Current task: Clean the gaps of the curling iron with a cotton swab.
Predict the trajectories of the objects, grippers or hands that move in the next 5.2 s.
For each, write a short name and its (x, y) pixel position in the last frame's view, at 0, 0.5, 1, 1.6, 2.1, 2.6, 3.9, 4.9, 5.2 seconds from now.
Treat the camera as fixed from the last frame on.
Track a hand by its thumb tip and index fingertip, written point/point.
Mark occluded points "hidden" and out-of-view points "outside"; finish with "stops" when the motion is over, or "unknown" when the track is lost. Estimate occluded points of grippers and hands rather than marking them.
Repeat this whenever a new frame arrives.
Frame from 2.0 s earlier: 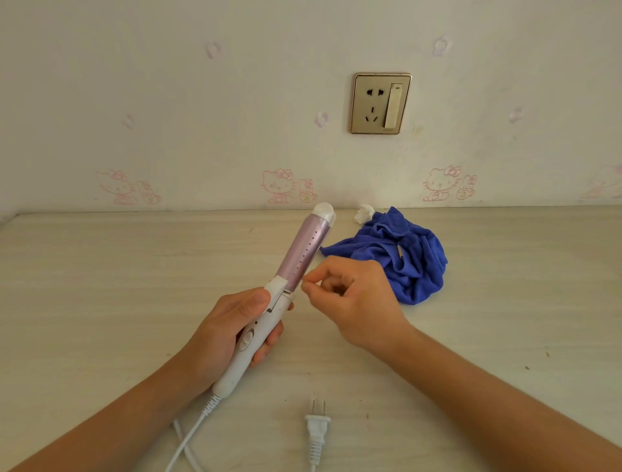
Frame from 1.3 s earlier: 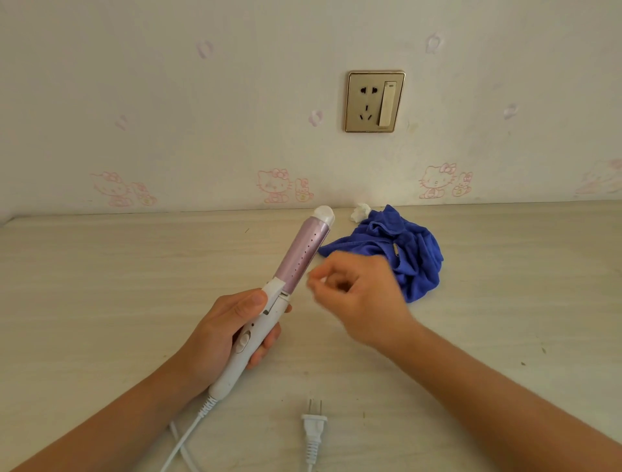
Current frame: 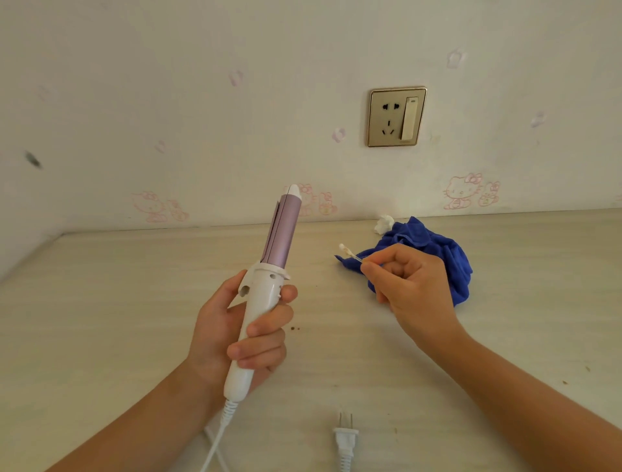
white and pink curling iron with cord: (265, 290) (269, 290) (295, 303) (309, 316) (310, 319) (303, 317) (313, 318) (299, 317) (302, 317)
cotton swab: (362, 261) (360, 264) (368, 253) (366, 269) (366, 267) (329, 301) hidden (329, 297) (337, 292)
left hand: (257, 274)/(292, 296) (260, 273)/(292, 305) (278, 290)/(315, 308) (302, 309)/(318, 321) (295, 299)/(329, 330) (288, 296)/(326, 326) (311, 319)/(315, 327) (283, 295)/(323, 329) (285, 296)/(326, 332)
right hand: (366, 264)/(366, 270) (364, 267)/(363, 275) (369, 258)/(370, 262) (360, 265)/(358, 270) (362, 267)/(360, 273) (327, 303)/(328, 310) (366, 264)/(364, 268) (329, 300)/(329, 305) (336, 294)/(335, 301)

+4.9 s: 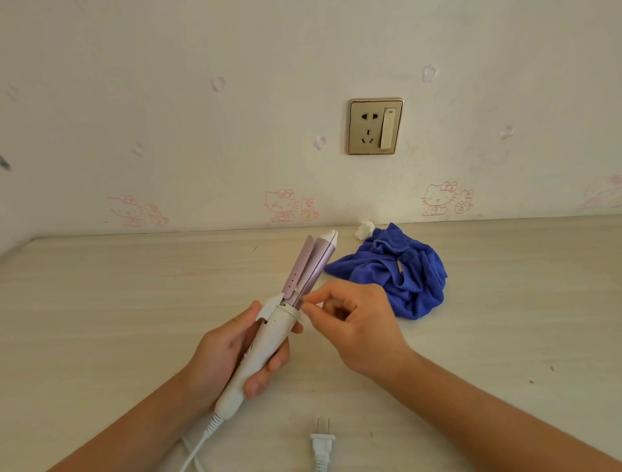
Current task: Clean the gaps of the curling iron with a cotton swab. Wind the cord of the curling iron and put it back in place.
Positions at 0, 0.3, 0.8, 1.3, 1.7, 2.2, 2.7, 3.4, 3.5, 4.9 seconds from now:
white and pink curling iron with cord: (278, 323) (280, 323) (281, 323) (282, 322) (281, 321) (270, 338) (243, 356) (315, 305) (314, 299) (310, 309)
cotton swab: (305, 303) (312, 298) (308, 302) (349, 260) (355, 259) (372, 293) (413, 374) (436, 402) stops
left hand: (261, 301)/(303, 334) (263, 301)/(304, 337) (261, 301)/(304, 336) (263, 301)/(305, 334) (263, 301)/(304, 332) (263, 333)/(272, 346) (249, 393)/(246, 348) (305, 334)/(323, 279) (302, 327)/(323, 266) (285, 354)/(304, 311)
right hand: (308, 305)/(307, 310) (314, 299)/(314, 306) (311, 304)/(311, 311) (352, 263)/(350, 272) (356, 262)/(353, 265) (373, 287)/(372, 296) (420, 363)/(410, 359) (231, 435)/(206, 368) (198, 440)/(172, 392) (324, 382)/(370, 405)

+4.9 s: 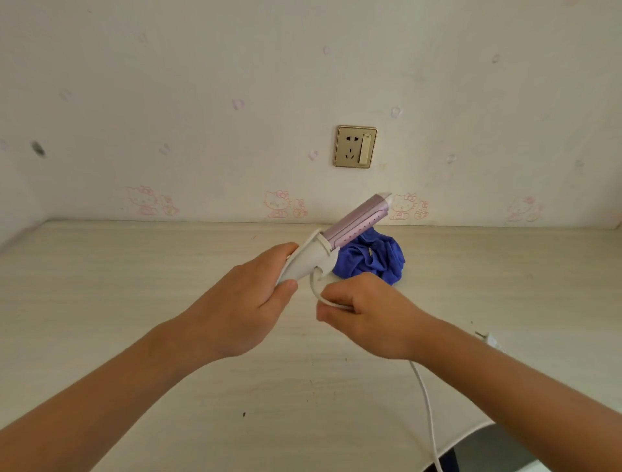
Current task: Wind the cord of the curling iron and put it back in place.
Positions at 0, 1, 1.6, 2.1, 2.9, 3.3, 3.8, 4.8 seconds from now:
white and pink curling iron with cord: (311, 257) (312, 264) (281, 289) (295, 315) (294, 279) (312, 338) (320, 345) (456, 340)
left hand: (296, 280)/(308, 257) (297, 280)/(313, 268) (260, 306)/(283, 280) (275, 323)/(298, 310) (265, 299)/(282, 302) (283, 333)/(282, 353) (305, 344)/(301, 358) (387, 382)/(373, 340)
right hand: (318, 306)/(347, 321) (299, 326)/(342, 330) (368, 269)/(376, 284) (360, 265)/(373, 270) (337, 315)/(367, 345) (348, 287)/(370, 301) (354, 332)/(363, 333) (435, 340)/(432, 317)

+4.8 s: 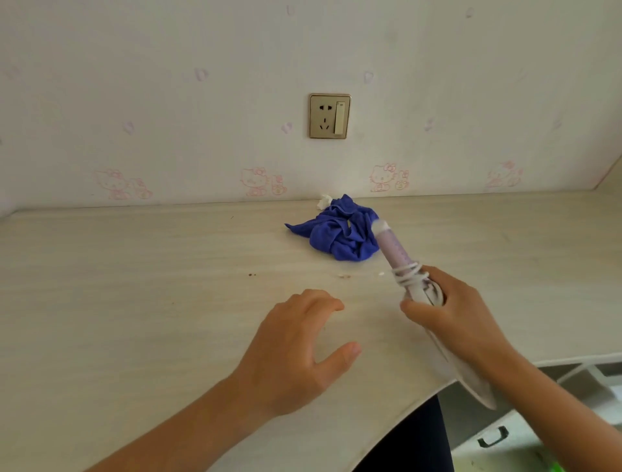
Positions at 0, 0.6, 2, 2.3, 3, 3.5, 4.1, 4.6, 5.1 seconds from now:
white and pink curling iron with cord: (428, 302) (479, 324) hidden hidden hidden hidden hidden hidden hidden
left hand: (358, 344)/(346, 306) (371, 377)/(349, 322) outside outside unknown
right hand: (407, 303)/(406, 281) (450, 316)/(454, 298) unknown

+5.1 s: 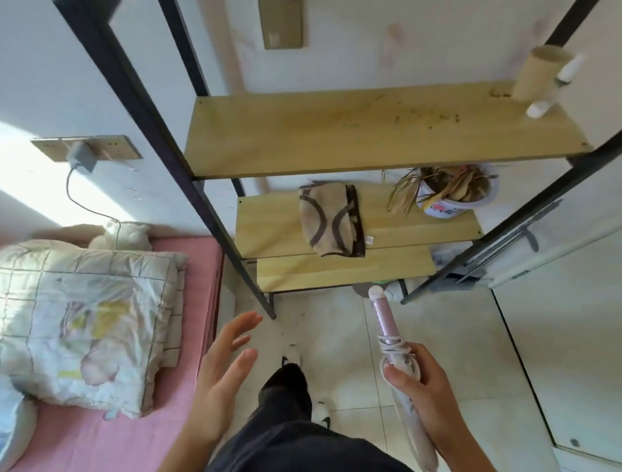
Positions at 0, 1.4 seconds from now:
white and pink curling iron with cord: (401, 370) (386, 104)
left hand: (256, 348)/(258, 314) (322, 141)/(305, 125)
right hand: (385, 372)/(385, 354) (379, 107)/(370, 93)

